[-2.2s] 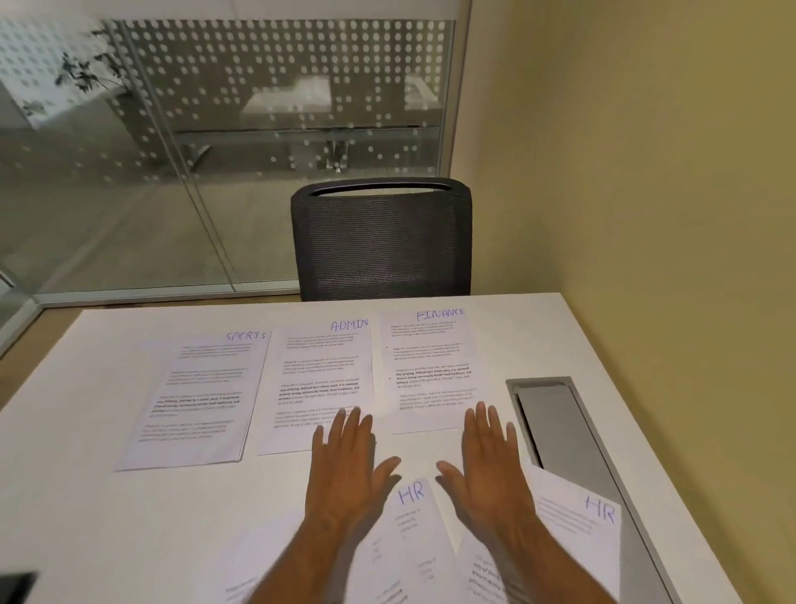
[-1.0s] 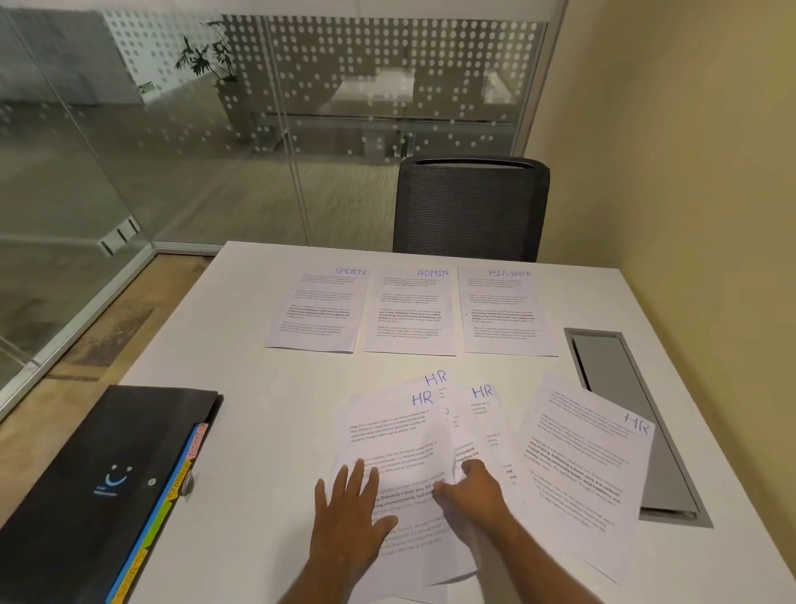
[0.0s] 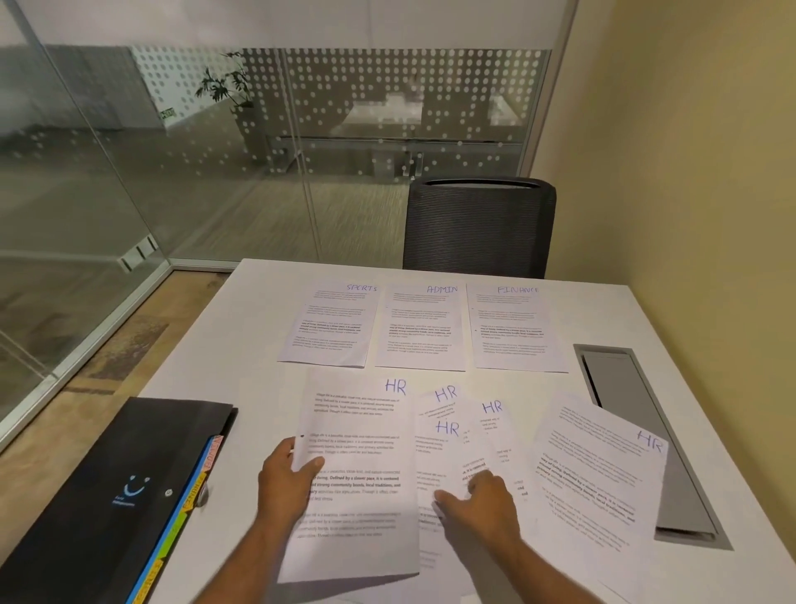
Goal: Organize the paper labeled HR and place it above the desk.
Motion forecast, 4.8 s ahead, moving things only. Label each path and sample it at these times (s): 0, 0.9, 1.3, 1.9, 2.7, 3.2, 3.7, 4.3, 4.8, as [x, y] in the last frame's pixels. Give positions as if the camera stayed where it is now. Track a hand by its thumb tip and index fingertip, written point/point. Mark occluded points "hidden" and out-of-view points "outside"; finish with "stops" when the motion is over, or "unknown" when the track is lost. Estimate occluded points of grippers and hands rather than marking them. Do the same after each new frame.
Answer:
printed sheet labeled HR: [354, 471] [339, 474] [333, 462] hidden hidden hidden hidden hidden hidden
printed sheet labeled HR: [438, 504] [431, 474] [459, 422] [401, 442] [357, 457] [335, 462] [327, 456] hidden hidden
printed sheet labeled HR: [438, 406] hidden hidden hidden [450, 481] [454, 470] [463, 413] [404, 435] [387, 440]
left hand: [321, 462]/[311, 444] [302, 468]/[294, 451] [294, 458]/[286, 448] [339, 426]/[357, 432] [318, 449]/[318, 437] [299, 456]/[297, 444] [292, 449]/[289, 440] [343, 418]/[359, 422] [347, 436]/[344, 422]
right hand: [435, 494]/[468, 501] [447, 487]/[453, 478] [490, 438]/[492, 421] [444, 456]/[439, 437] [482, 506]/[508, 480] [501, 512]/[507, 497] [511, 446]/[509, 442] [457, 461]/[456, 453] [490, 476]/[528, 447]

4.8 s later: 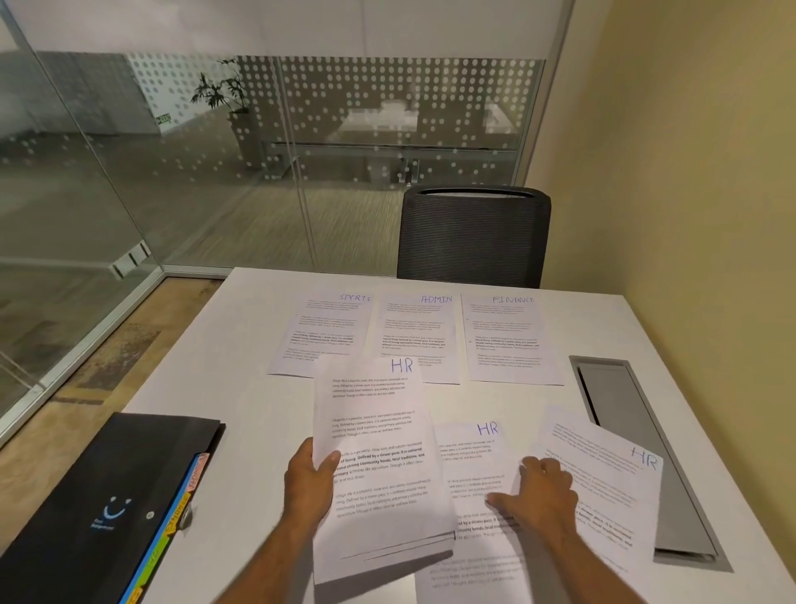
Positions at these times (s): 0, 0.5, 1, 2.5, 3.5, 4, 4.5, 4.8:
printed sheet labeled HR: [473, 513] [471, 499] [470, 493] [482, 466] [474, 460] [432, 456] hidden hidden
printed sheet labeled HR: [599, 501] [599, 501] [599, 501] [599, 501] [586, 504] [568, 466] [497, 475] [470, 482]
left hand: [336, 455]/[334, 441] [339, 440]/[336, 428] [330, 447]/[327, 434] [434, 450]/[436, 436] [433, 447]/[433, 437] [389, 445]/[390, 437] [419, 460]/[424, 450] [419, 452]/[434, 464]
right hand: [484, 496]/[523, 464] [463, 492]/[510, 440] [490, 482]/[504, 442] [524, 450]/[525, 441] [605, 502]/[632, 460] [601, 454]/[609, 432] [531, 451]/[532, 435] [515, 461]/[511, 448]

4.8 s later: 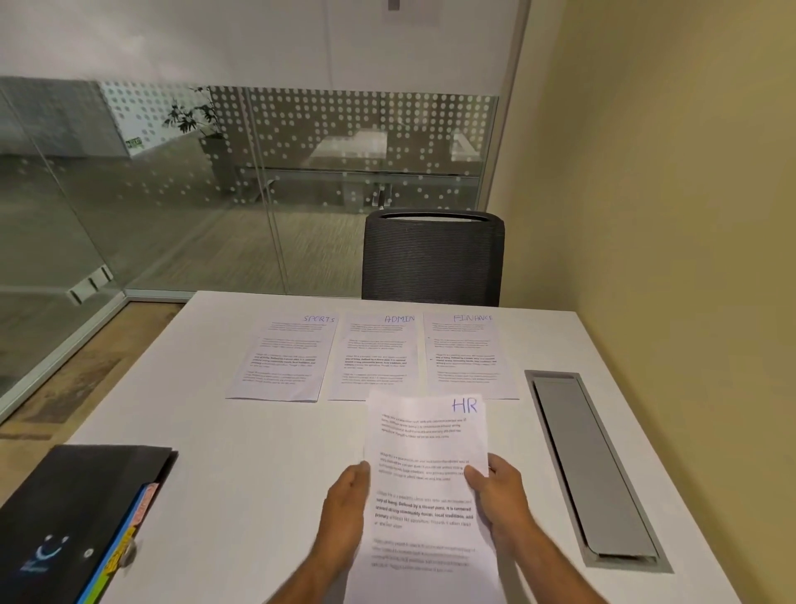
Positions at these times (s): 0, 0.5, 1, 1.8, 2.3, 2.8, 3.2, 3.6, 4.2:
printed sheet labeled HR: [423, 498] [418, 470] [410, 475] [397, 458] [304, 488] [211, 525] [193, 536] [205, 528] [205, 523]
black folder with colored tabs: [68, 529] [68, 529] [68, 529] [68, 529] [68, 529] [68, 529] [43, 567] [42, 557] [38, 555]
left hand: [369, 469]/[384, 481] [378, 462]/[362, 445] [369, 461]/[352, 443] [356, 490]/[345, 458] [253, 486]/[239, 473] [88, 584]/[44, 562] [68, 598]/[65, 540] outside/[54, 545] outside/[51, 543]
right hand: [465, 474]/[461, 461] [460, 470]/[470, 442] [453, 468]/[459, 450] [440, 482]/[435, 467] [348, 506]/[339, 492] [256, 539]/[246, 530] [236, 551]/[227, 537] [243, 545]/[241, 528] [245, 537]/[244, 522]

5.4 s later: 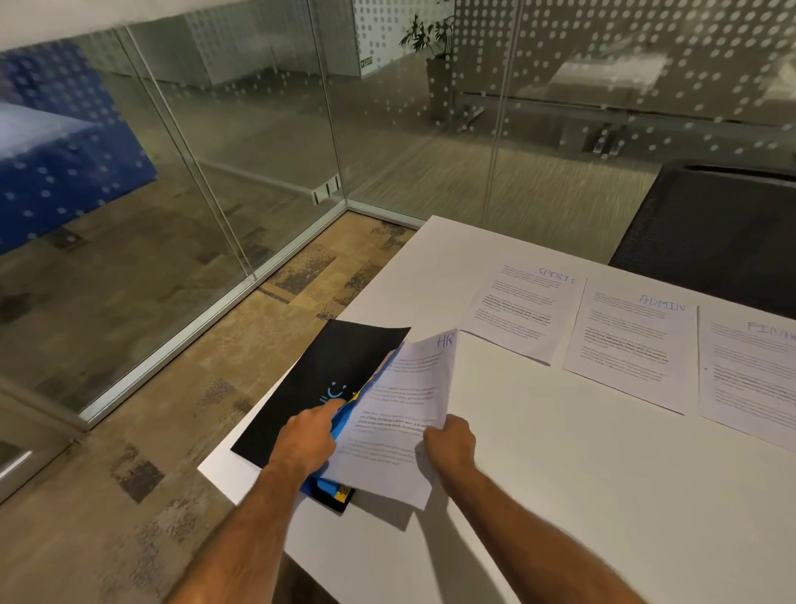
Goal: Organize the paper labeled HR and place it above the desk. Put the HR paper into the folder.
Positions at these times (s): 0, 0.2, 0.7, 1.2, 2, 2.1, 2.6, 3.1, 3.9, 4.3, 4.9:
printed sheet labeled HR: [396, 417] [387, 421] [374, 424] [360, 435] hidden hidden hidden hidden hidden hidden hidden
paper stack labeled SPORTS: [524, 309] [524, 309] [524, 309] [524, 309] [524, 309] [524, 309] [524, 309] [520, 302] [526, 338] [540, 381] [586, 426]
left hand: [334, 432]/[343, 401] [339, 430]/[344, 405] [352, 428]/[352, 397] [351, 426]/[355, 396] [396, 414]/[387, 387] [419, 398]/[408, 373] [500, 349]/[477, 311] [505, 351]/[476, 322] [500, 367]/[482, 374] [500, 389]/[479, 361] [534, 435]/[534, 412]
right hand: [432, 431]/[425, 430] [411, 425]/[409, 428] [371, 435]/[375, 433] [363, 431]/[364, 433] [407, 444]/[402, 452] [434, 412]/[434, 417] [511, 360]/[551, 338] [504, 350]/[552, 336] [552, 380]/[548, 376] [578, 443]/[566, 429] [627, 462]/[641, 440]

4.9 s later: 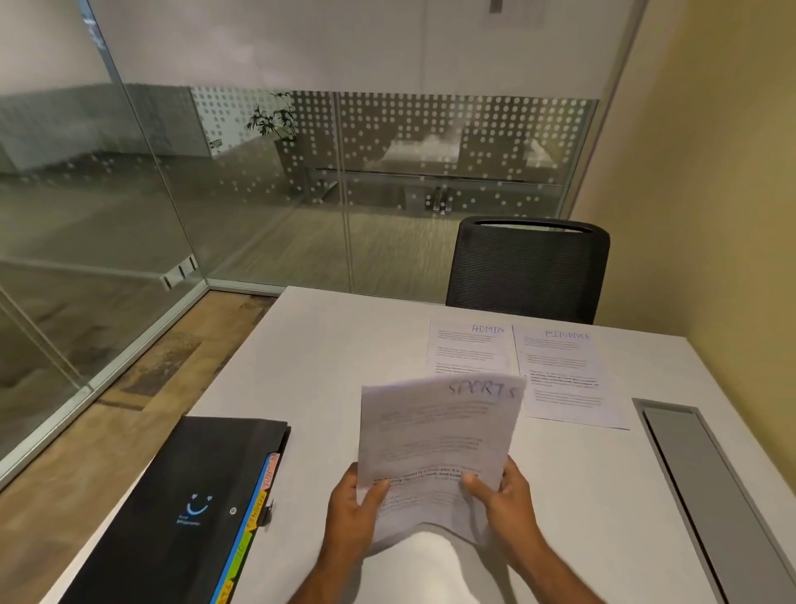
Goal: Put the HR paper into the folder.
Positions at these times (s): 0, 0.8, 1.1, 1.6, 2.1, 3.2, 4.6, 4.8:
paper stack labeled SPORTS: [435, 458] [431, 481] [414, 472] [359, 483] [345, 503] [353, 496] [359, 484] [353, 484]
left hand: [386, 485]/[382, 462] [378, 504]/[374, 476] [361, 493]/[362, 476] [236, 512]/[221, 500] [226, 566]/[208, 517] [207, 576]/[193, 508] [209, 578]/[203, 513] [206, 577]/[207, 497]
right hand: [465, 482]/[471, 458] [465, 505]/[465, 487] [453, 492]/[444, 478] [391, 499]/[389, 482] [378, 519]/[377, 501] [387, 515]/[384, 497] [392, 503]/[386, 486] [384, 500]/[381, 484]

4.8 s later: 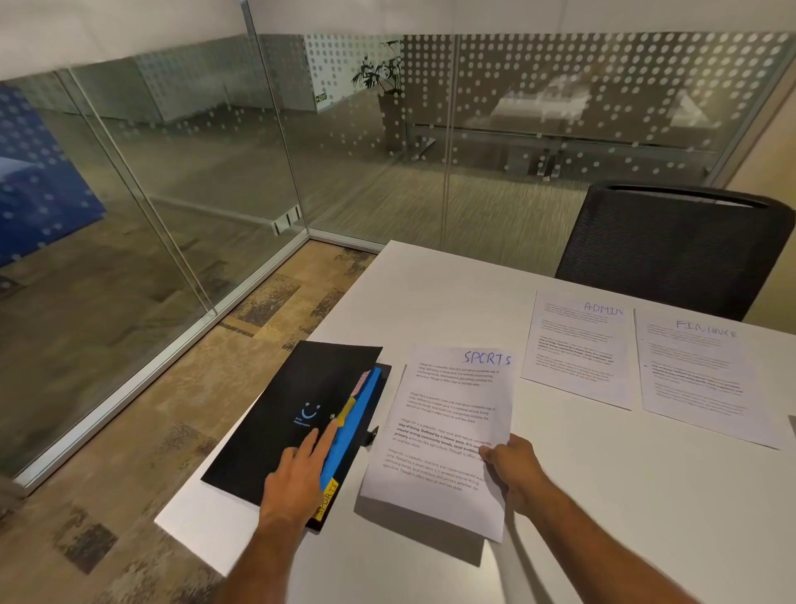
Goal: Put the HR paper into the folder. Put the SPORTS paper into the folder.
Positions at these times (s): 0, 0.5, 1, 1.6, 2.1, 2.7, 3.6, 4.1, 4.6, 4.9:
paper stack labeled SPORTS: [448, 436] [386, 441] [355, 437] [344, 448] [340, 446] [324, 470] hidden hidden hidden hidden
black folder with colored tabs: [300, 421] [299, 422] [302, 425] [308, 428] [313, 430] [316, 432] [313, 430] [290, 410] stops
left hand: [321, 482]/[326, 417] [298, 472]/[316, 434] [298, 480]/[311, 434] [307, 477]/[312, 436] [313, 466]/[314, 431] [310, 465]/[314, 429] [358, 439]/[342, 406] [500, 408]/[471, 355] [571, 412]/[538, 382] [568, 409]/[537, 385]
right hand: [483, 457]/[479, 442] [429, 444]/[420, 431] [374, 437]/[377, 428] [356, 452]/[358, 448] [342, 441]/[353, 438] [331, 443]/[339, 445] [371, 443]/[367, 451] [517, 412]/[542, 382] [606, 408]/[642, 386] [591, 407]/[632, 389]

